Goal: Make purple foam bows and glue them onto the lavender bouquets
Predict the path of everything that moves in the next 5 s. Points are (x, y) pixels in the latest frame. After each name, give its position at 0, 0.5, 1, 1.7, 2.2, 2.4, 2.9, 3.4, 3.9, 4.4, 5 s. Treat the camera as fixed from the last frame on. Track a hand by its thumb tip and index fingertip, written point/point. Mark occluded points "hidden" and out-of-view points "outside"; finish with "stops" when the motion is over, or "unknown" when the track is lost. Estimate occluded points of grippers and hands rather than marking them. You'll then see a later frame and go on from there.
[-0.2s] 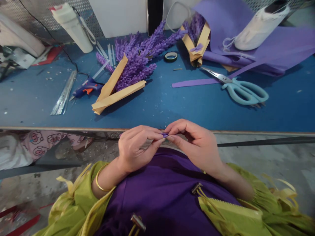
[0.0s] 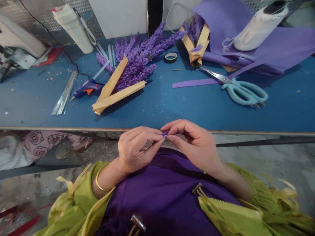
small purple foam bow: (165, 134) (165, 135) (169, 135) (167, 134) (168, 135) (169, 138) (168, 137) (169, 136) (167, 134) (164, 132) (138, 120)
left hand: (162, 139)/(164, 141) (163, 139)/(163, 140) (164, 140)/(166, 144) (154, 128)/(158, 128) (166, 132)/(163, 136) (167, 134)/(165, 139) (167, 136)/(165, 137) (168, 135)/(166, 137) (166, 133)/(164, 137) (162, 132)/(159, 135) (135, 119)/(140, 122)
right hand: (167, 136)/(170, 138) (169, 137)/(172, 139) (168, 135)/(167, 132) (171, 134)/(171, 135) (169, 136)/(168, 137) (171, 138)/(170, 140) (169, 138)/(169, 138) (170, 137)/(169, 138) (169, 135)/(169, 136) (169, 137)/(168, 125) (143, 120)/(143, 120)

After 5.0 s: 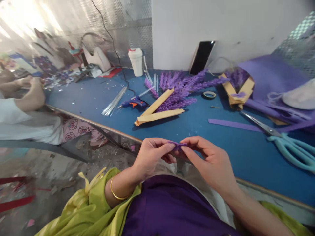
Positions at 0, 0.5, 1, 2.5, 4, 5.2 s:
small purple foam bow: (177, 145) (126, 123) (116, 119) (111, 109) (109, 110) (109, 110)
left hand: (176, 144)/(177, 148) (124, 122)/(127, 126) (113, 117)/(118, 121) (108, 110)/(112, 112) (106, 110)/(110, 113) (106, 110)/(110, 113)
right hand: (183, 147)/(182, 147) (145, 100)/(147, 100) (134, 104)/(137, 103) (131, 106)/(134, 107) (131, 106)/(131, 107) unknown

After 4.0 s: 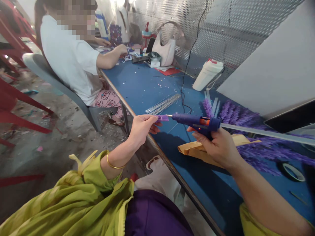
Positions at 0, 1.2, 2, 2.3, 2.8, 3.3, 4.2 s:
small purple foam bow: (162, 119) (162, 118) (162, 120) (160, 122) (185, 152) outside outside
blue hot glue gun with orange trigger: (198, 123) hidden (207, 110) (195, 104) (183, 118) stops
left hand: (159, 117)/(160, 122) (159, 116)/(161, 122) (158, 118)/(160, 122) (158, 121)/(158, 126) (184, 148)/(178, 155) outside outside

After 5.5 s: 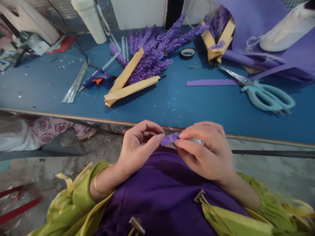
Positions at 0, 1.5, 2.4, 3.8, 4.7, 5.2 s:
small purple foam bow: (170, 139) (172, 141) (172, 140) (164, 134) (159, 132) (153, 132)
left hand: (163, 136)/(164, 136) (168, 143)/(171, 146) (166, 144)/(168, 147) (164, 145)/(160, 127) (159, 134)/(156, 131) (158, 131)/(155, 130)
right hand: (178, 141)/(175, 144) (178, 142)/(178, 154) (183, 143)/(179, 139) (169, 136)/(170, 126) (164, 132)/(166, 126) (162, 131)/(158, 129)

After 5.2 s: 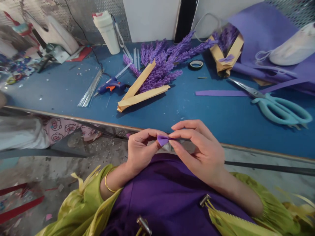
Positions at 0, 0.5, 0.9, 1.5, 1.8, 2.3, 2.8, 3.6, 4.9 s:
small purple foam bow: (164, 140) (164, 140) (164, 141) (164, 138) (163, 137) (164, 136) (168, 134) stops
left hand: (169, 139)/(166, 138) (167, 141)/(165, 138) (167, 141)/(166, 139) (167, 142)/(166, 138) (166, 141)/(164, 138) (163, 136)/(162, 137) (165, 137)/(164, 134) (164, 135)/(164, 137) (166, 133)/(163, 134)
right hand: (174, 140)/(170, 138) (173, 139)/(171, 139) (173, 139)/(171, 139) (171, 139)/(170, 141) (171, 139)/(170, 140) (169, 142)/(171, 130) (168, 135)/(169, 135) (167, 137)/(169, 137) (172, 136)/(172, 131)

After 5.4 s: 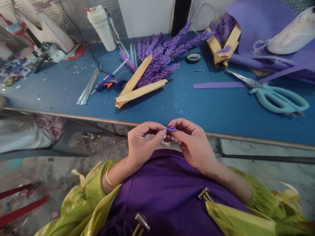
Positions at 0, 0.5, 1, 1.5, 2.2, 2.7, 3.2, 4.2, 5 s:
small purple foam bow: (170, 129) (169, 128) (170, 130) (172, 133) (170, 134) (169, 135) (168, 133) (169, 128) (172, 107)
left hand: (163, 130)/(165, 129) (163, 130)/(165, 131) (166, 132)/(165, 131) (165, 134)/(168, 136) (169, 134)/(167, 137) (166, 132)/(167, 137) (169, 132)/(165, 136) (168, 127)/(165, 132) (134, 97)/(127, 96)
right hand: (168, 131)/(170, 128) (168, 130)/(169, 128) (168, 132)/(169, 130) (170, 132)/(171, 133) (170, 133)/(171, 136) (170, 133)/(171, 136) (172, 130)/(170, 135) (165, 130)/(167, 131) (174, 106)/(176, 111)

